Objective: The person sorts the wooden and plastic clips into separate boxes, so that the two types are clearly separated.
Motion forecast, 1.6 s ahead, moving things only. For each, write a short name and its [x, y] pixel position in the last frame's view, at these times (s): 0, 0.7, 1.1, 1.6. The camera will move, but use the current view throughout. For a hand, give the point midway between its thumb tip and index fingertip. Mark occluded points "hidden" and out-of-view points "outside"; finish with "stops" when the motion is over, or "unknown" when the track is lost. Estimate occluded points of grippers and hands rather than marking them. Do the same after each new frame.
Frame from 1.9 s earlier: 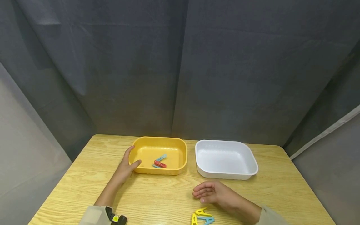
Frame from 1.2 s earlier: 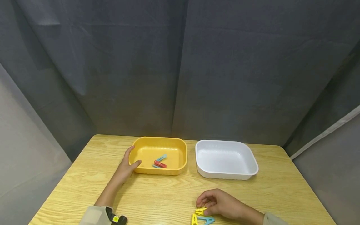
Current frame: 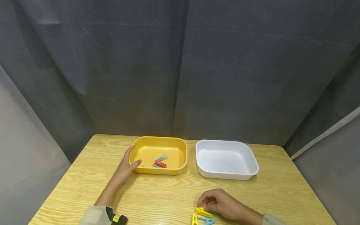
yellow plastic clip: [204, 212] [202, 203] [198, 194] [192, 184]
right hand: [206, 204] [204, 195] [202, 187] [197, 178]

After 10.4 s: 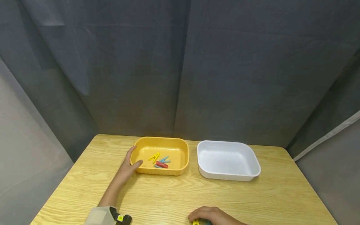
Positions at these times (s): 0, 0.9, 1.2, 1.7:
yellow plastic clip: [196, 222] [194, 217] [193, 211] [189, 195]
right hand: [197, 222] [196, 213] [195, 208] [193, 193]

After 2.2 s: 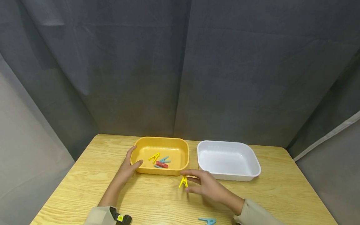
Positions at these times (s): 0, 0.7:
yellow plastic clip: [184, 181] [174, 164]
right hand: [188, 179] [178, 160]

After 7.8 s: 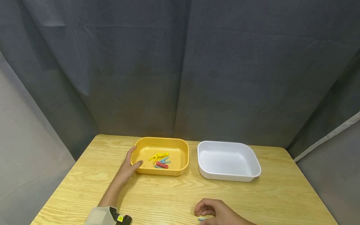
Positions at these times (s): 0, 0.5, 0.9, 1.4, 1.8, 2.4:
light blue plastic clip: [203, 219] [203, 218] [203, 218] [205, 222] [204, 215] [195, 193]
right hand: [202, 213] [202, 215] [202, 214] [201, 212] [199, 205] [194, 181]

